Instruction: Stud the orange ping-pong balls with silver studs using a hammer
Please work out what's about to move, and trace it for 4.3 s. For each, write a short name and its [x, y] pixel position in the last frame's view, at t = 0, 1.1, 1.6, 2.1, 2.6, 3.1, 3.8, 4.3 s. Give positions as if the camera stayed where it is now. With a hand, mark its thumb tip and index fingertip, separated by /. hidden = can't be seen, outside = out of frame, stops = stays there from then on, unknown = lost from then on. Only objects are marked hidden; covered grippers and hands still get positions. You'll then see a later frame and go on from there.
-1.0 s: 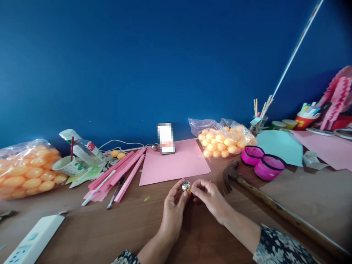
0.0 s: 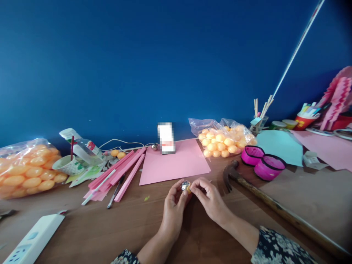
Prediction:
right hand: [194, 186]/[193, 191] [193, 186]/[193, 192] [193, 186]/[193, 193] [193, 187]/[194, 194] [192, 187]/[195, 191] [192, 186]/[193, 192] [191, 192]/[190, 184] [191, 194]/[188, 185]

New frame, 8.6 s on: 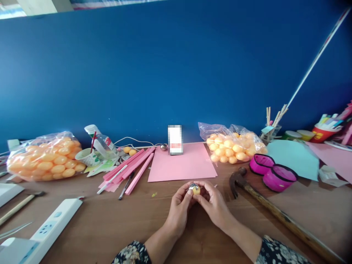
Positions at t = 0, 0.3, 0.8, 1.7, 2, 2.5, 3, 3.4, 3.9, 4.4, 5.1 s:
partly studded orange ping-pong ball: [195, 190] [197, 192] [196, 193] [193, 193] [193, 193] [194, 193] [201, 200] stops
magenta mesh cup with black rim: [279, 178] [279, 178] [279, 178] [279, 178] [279, 178] [281, 181] [231, 166] [205, 165] [200, 163] [198, 158] [198, 157]
pile of silver studs: hidden hidden hidden hidden hidden [276, 183] hidden hidden hidden [192, 167] [193, 168]
left hand: [192, 191]/[193, 183] [192, 191]/[193, 183] [194, 193]/[195, 185] [189, 190]/[193, 190] [190, 190]/[193, 190] [191, 191]/[193, 190] [197, 195]/[201, 192] [198, 195]/[202, 194] stops
right hand: [196, 194]/[194, 184] [195, 198]/[198, 185] [197, 198]/[197, 187] [295, 180]/[308, 168] [273, 180]/[282, 171] [279, 189]/[282, 170] [234, 172]/[229, 157] [210, 167]/[202, 161] [201, 161]/[196, 161] [197, 162]/[191, 162] [202, 157]/[194, 157]

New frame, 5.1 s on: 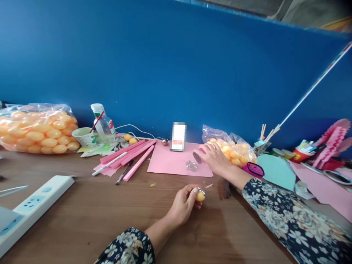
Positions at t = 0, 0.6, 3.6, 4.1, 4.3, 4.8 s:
partly studded orange ping-pong ball: [200, 195] [199, 193] [196, 189] [197, 189] [197, 188] [194, 187]
magenta mesh cup with black rim: [202, 155] [228, 161] [272, 186] stops
left hand: [199, 187]/[202, 190] [197, 187]/[201, 187] [194, 185]/[196, 183] [195, 186]/[195, 180] [195, 185]/[195, 181] [191, 182]/[194, 182]
right hand: [204, 156]/[197, 154] [228, 169]/[228, 150] unknown

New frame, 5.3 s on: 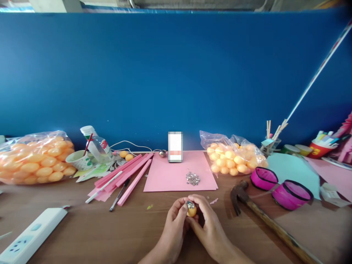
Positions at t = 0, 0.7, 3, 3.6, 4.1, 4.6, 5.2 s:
partly studded orange ping-pong ball: [191, 209] [193, 202] [189, 203] [190, 204] stops
left hand: [187, 203]/[191, 202] [188, 205]/[188, 194] [187, 203]/[186, 196] [189, 203]/[188, 197] stops
right hand: [192, 215]/[190, 199] [195, 208]/[194, 195] unknown

